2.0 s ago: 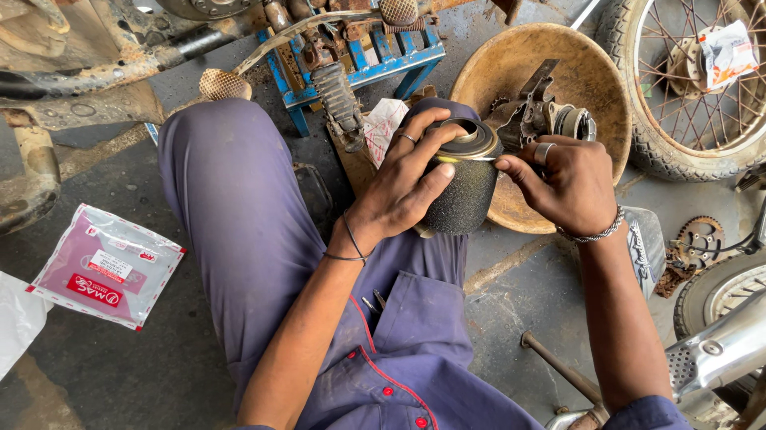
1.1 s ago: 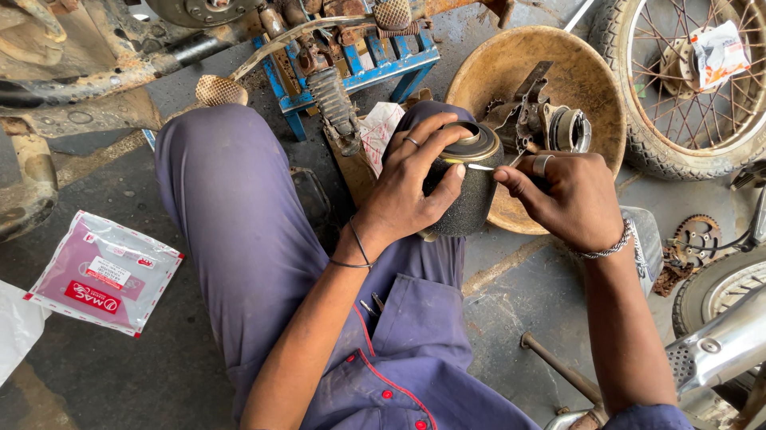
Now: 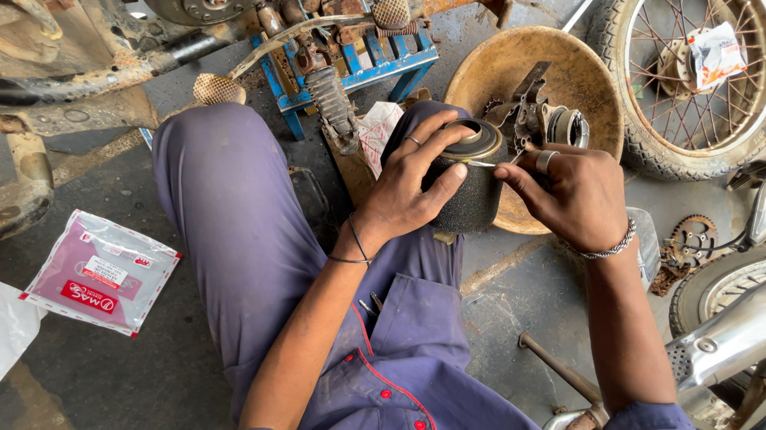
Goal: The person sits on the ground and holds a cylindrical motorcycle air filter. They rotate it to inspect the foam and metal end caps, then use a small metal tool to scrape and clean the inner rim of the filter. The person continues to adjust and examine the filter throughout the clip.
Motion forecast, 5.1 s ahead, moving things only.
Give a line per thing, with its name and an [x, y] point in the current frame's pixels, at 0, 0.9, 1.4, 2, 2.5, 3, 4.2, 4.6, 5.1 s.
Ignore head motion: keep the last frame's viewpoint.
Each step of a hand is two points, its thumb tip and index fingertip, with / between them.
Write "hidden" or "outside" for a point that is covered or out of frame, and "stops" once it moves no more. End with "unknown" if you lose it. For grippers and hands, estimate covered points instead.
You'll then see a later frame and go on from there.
cylindrical foam air filter: [463, 177] [465, 172] [472, 173] [459, 174] [448, 175] [448, 176] [412, 191] [373, 166] [383, 170]
small red-handled screwdriver: [498, 167] [525, 154] [515, 166] [501, 182] [491, 178] [495, 185] hidden [452, 280] [452, 280]
left hand: [463, 169]/[467, 134] [470, 165]/[462, 126] [484, 179]/[469, 141] [480, 198]/[465, 150] [457, 188]/[449, 157] [466, 201]/[447, 162] [371, 217]/[380, 120] [286, 143]/[352, 114] [311, 144]/[374, 122]
right hand: [499, 175]/[517, 171] [527, 158]/[553, 155] [515, 173]/[534, 167] [504, 189]/[527, 187] [494, 181]/[511, 176] [500, 191]/[518, 186] [441, 240]/[445, 238] [473, 199]/[473, 192] [430, 219]/[427, 201]

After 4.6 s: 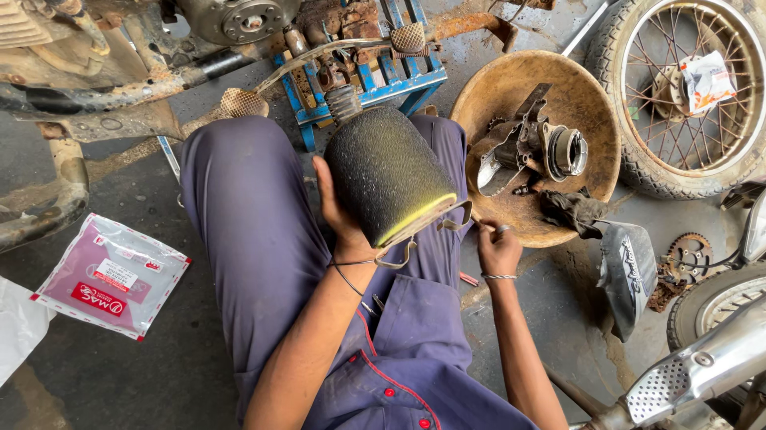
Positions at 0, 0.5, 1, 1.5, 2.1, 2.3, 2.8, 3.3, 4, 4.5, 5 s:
cylindrical foam air filter: [390, 177] [403, 180] [394, 181] [409, 186] [409, 192] [407, 192] [409, 194] [397, 196] [381, 196] [391, 202] [448, 193]
left hand: [312, 154]/[373, 129] [335, 156]/[393, 136] [332, 155]/[386, 142] [360, 147]/[402, 139] [360, 145]/[397, 140] [360, 149]/[400, 144] [356, 151]/[394, 142] [336, 157]/[383, 143] [310, 165]/[356, 138] [315, 169]/[361, 131] [314, 203]/[371, 113]
right hand: [479, 211]/[480, 204] [447, 225]/[446, 209] [431, 223]/[428, 200] [443, 243]/[453, 211] [434, 249]/[441, 227] [434, 251]/[439, 228] [433, 252]/[463, 226] [430, 245]/[441, 233] [409, 257]/[440, 236] [421, 267]/[449, 246] [513, 222]/[495, 130]

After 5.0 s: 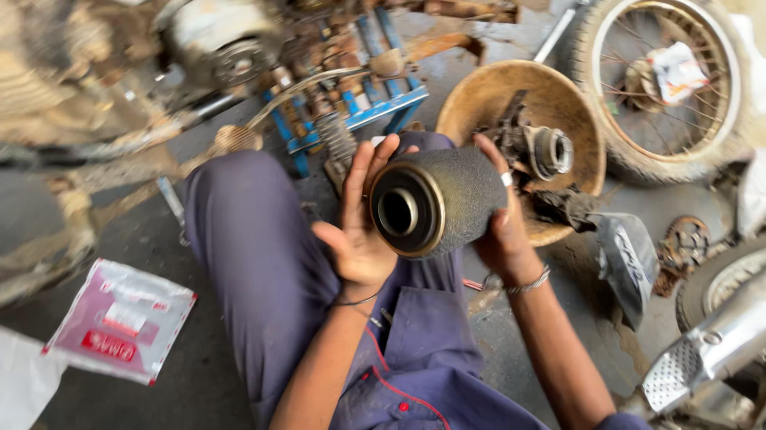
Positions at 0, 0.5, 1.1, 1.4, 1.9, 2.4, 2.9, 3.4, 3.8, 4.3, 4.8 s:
cylindrical foam air filter: [437, 202] [445, 224] [403, 234] [404, 234] [414, 231] [422, 215] [421, 218] [425, 215] [429, 219] [432, 226] [441, 207]
small red-handled screwdriver: [470, 284] [470, 284] [473, 273] [483, 269] [475, 244] [455, 247] [449, 236] [468, 239] [455, 245] [461, 243] [484, 244]
left hand: [313, 224]/[358, 137] [409, 221]/[424, 179] [407, 218]/[374, 181] [427, 233]/[388, 181] [439, 239]/[398, 180] [444, 227]/[409, 160] [433, 217]/[414, 168] [437, 207]/[422, 173] [448, 223]/[431, 179] [451, 215]/[432, 183] [457, 220]/[427, 162]
right hand: [499, 222]/[475, 139] [570, 150]/[522, 160] [457, 269]/[461, 252] [472, 261]/[473, 260] [489, 250]/[484, 267] [467, 246]/[467, 267] [459, 233]/[461, 250] [480, 237]/[480, 262] [468, 242]/[467, 268] [472, 242]/[473, 258] [499, 246]/[498, 267]

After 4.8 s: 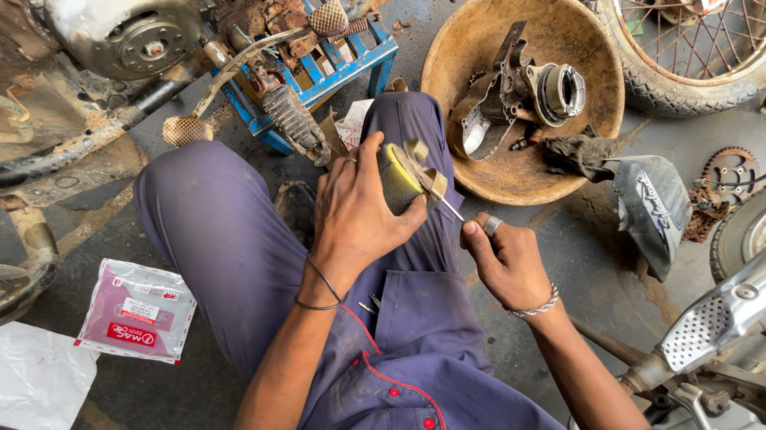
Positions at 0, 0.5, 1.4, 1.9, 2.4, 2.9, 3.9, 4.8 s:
cylindrical foam air filter: [396, 188] [399, 181] [406, 184] [412, 181] [416, 182] [419, 190] [403, 175] [402, 177]
small red-handled screwdriver: [461, 219] [449, 205] [446, 194] [471, 224] [459, 206] [463, 202] [449, 199] [458, 214]
left hand: [416, 200]/[374, 136] [419, 186]/[387, 133] [417, 171]/[393, 128] [435, 182]/[408, 138] [439, 188]/[412, 146] [446, 189]/[428, 141] [425, 196]/[413, 136] [417, 191]/[417, 150]
right hand: [469, 225]/[472, 246] [456, 204]/[460, 234] [449, 196]/[451, 209] [478, 219]/[482, 245] [463, 208]/[466, 234] [468, 206]/[471, 228] [448, 193]/[449, 218] [463, 212]/[465, 242]

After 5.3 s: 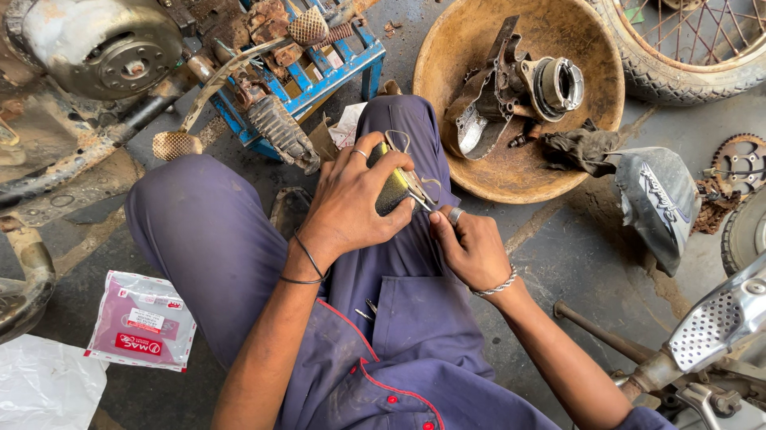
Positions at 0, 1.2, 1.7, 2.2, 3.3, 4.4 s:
cylindrical foam air filter: [385, 189] [390, 190] [391, 194] [393, 191] [401, 179] [400, 180]
small red-handled screwdriver: [431, 211] [434, 216] [446, 219] [432, 215] [447, 211] [435, 208]
left hand: [407, 207]/[406, 166] [409, 195]/[401, 142] [417, 211]/[384, 136] [422, 226]/[389, 129] [438, 211]/[407, 127] [412, 192]/[402, 128]
right hand: [434, 215]/[441, 233] [435, 221]/[442, 236] [450, 222]/[454, 247] [432, 221]/[441, 231] [449, 216]/[450, 234] [436, 213]/[443, 223]

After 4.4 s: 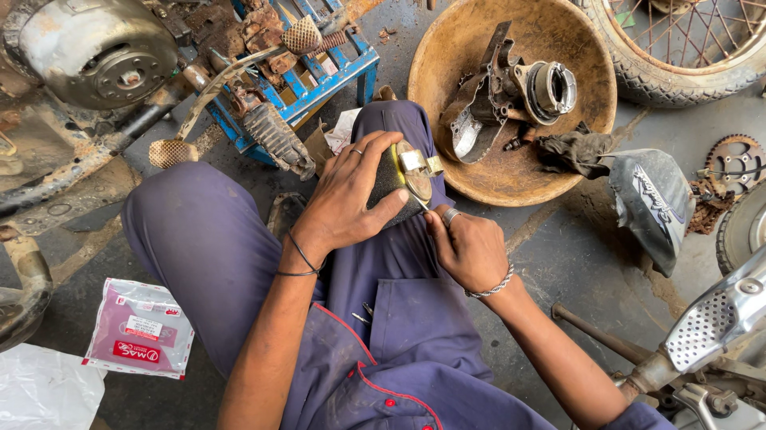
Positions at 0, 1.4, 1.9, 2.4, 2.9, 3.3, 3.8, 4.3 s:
cylindrical foam air filter: [393, 185] [395, 187] [393, 189] [405, 199] [404, 200] [402, 199] [408, 211] [411, 205]
small red-handled screwdriver: [429, 211] [430, 216] [430, 217] [447, 229] [434, 225] [456, 247] [440, 232] [449, 249]
left hand: [405, 197]/[394, 134] [415, 212]/[398, 142] [404, 196]/[394, 147] [423, 222]/[405, 158] [418, 217]/[410, 156] [415, 207]/[409, 160] [425, 230]/[421, 175] [422, 215]/[405, 155]
right hand: [429, 217]/[437, 227] [431, 222]/[437, 244] [428, 226]/[442, 239] [446, 233]/[454, 254] [436, 232]/[445, 247] [457, 255]/[468, 271] [441, 238]/[450, 262] [448, 256]/[469, 284]

